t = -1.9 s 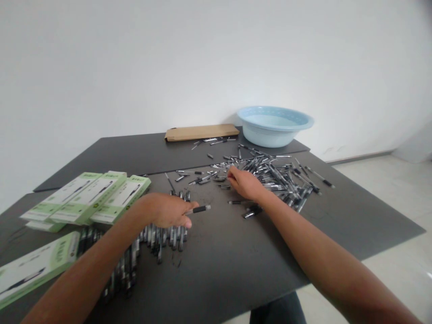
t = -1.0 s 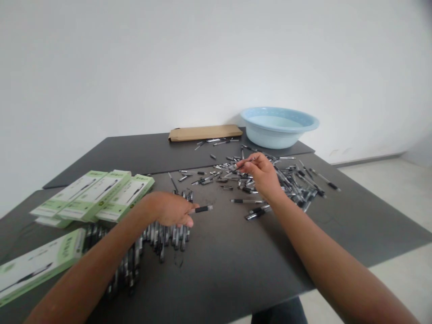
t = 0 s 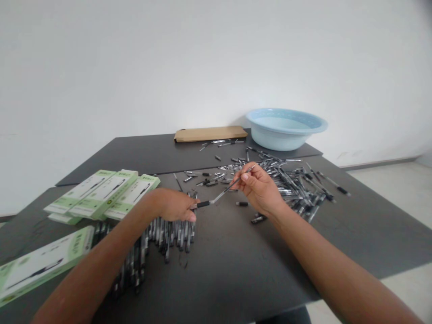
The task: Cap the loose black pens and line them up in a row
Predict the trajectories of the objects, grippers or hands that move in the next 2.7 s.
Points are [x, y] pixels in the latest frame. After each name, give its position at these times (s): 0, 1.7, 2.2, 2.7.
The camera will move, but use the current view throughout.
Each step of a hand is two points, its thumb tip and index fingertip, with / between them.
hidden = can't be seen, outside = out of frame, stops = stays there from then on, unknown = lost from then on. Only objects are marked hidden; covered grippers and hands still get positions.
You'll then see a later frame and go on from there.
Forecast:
thin ink refill: [230, 187] [224, 195] [216, 201] [213, 200]
right hand: [243, 175]/[246, 175] [233, 195]/[234, 192] [222, 206]/[218, 199] [233, 201]/[230, 185]

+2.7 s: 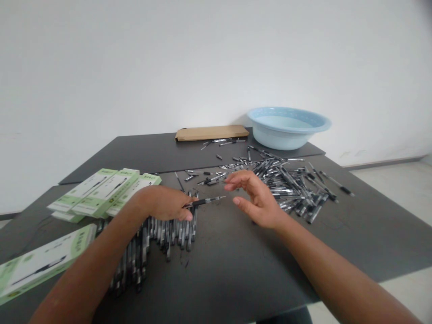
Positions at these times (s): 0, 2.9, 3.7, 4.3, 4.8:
clear pen barrel with black grip: [196, 203] hidden [193, 195] stops
right hand: [234, 200]/[231, 185] [206, 178]/[206, 178] [238, 170]/[236, 171] [237, 177]/[237, 178] [231, 180]/[231, 180]

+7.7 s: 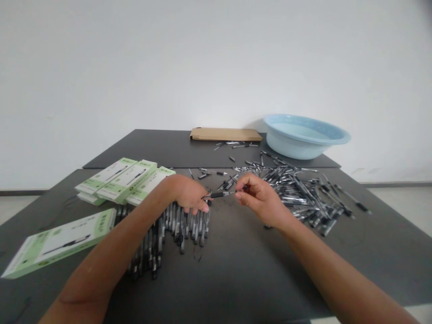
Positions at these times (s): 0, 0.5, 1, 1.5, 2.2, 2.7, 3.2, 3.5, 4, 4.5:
small silver pen tip: [237, 191] [235, 193] [232, 195] [231, 196] [231, 198] stops
right hand: [236, 196]/[238, 191] [233, 198]/[234, 194] [231, 200]/[229, 195] [230, 200]/[230, 197] [231, 203]/[231, 203] [234, 205]/[232, 202] stops

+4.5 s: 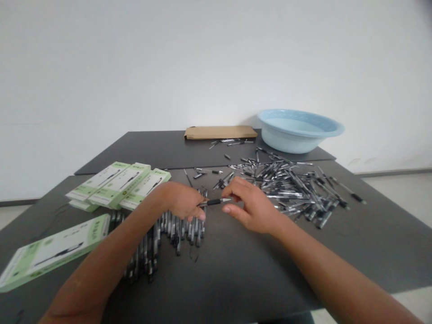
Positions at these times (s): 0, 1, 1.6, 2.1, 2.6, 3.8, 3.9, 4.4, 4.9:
clear pen cap with black clip: hidden hidden hidden [241, 183] [235, 190] [228, 200] stops
left hand: [202, 216]/[194, 223] [201, 219]/[196, 224] [200, 213]/[199, 214] [203, 214]/[196, 217] [201, 213]/[196, 218] [199, 212]/[206, 201] [199, 213]/[207, 201] [201, 216]/[207, 206] [201, 216]/[208, 206]
right hand: [224, 206]/[225, 202] [226, 207]/[225, 207] [233, 196]/[231, 197] [243, 188]/[239, 181] [234, 196]/[233, 191] [224, 206]/[223, 199] [224, 207]/[223, 200] [221, 207]/[223, 205] [221, 208]/[222, 208]

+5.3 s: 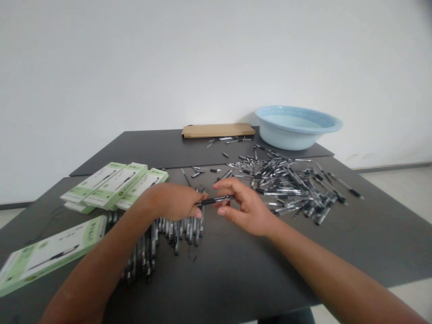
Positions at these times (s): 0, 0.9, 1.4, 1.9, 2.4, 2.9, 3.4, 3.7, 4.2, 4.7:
clear pen barrel with black grip: [209, 201] [218, 188] [232, 190] [245, 187] [245, 190] [239, 201] [219, 216] [208, 217] stops
clear pen cap with black clip: [225, 198] [234, 176] [234, 172] [251, 173] [251, 176] [235, 181] [221, 192] [208, 197] stops
left hand: [201, 214]/[205, 204] [204, 212]/[209, 191] [204, 217]/[209, 194] [208, 224]/[211, 204] [208, 226]/[210, 209] [207, 225]/[208, 217] [207, 226]/[208, 220] [207, 227]/[207, 222] [206, 220]/[208, 207] [201, 211]/[205, 196]
right hand: [218, 213]/[215, 190] [227, 182]/[223, 185] [232, 178]/[227, 178] [255, 160]/[247, 187] [253, 163]/[243, 181] [232, 174]/[230, 187] [216, 200]/[218, 202] [213, 204]/[211, 201] [237, 178]/[235, 179] [226, 177]/[223, 178]

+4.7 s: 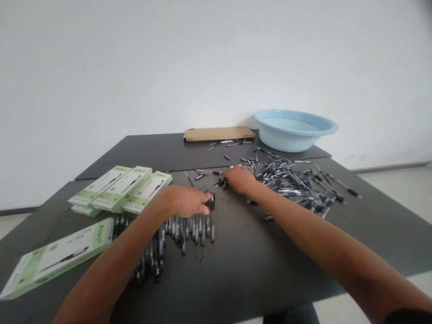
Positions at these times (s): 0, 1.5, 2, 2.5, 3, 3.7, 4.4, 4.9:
clear pen barrel with black grip: [226, 182] [226, 194] [218, 194] [217, 195] [215, 193] [214, 192] [214, 193] [215, 195]
thin ink refill: hidden hidden [222, 181] [220, 180] [220, 164] [238, 185] [238, 186] [236, 190]
left hand: [207, 210]/[210, 197] [216, 210]/[221, 202] [209, 208]/[212, 188] [208, 208]/[212, 190] unknown
right hand: [229, 179]/[226, 179] [217, 201]/[214, 197] [236, 177]/[233, 177] [229, 179]/[227, 176] [230, 171]/[226, 168] [257, 181]/[250, 181] [256, 183]/[249, 184] [250, 190]/[242, 186]

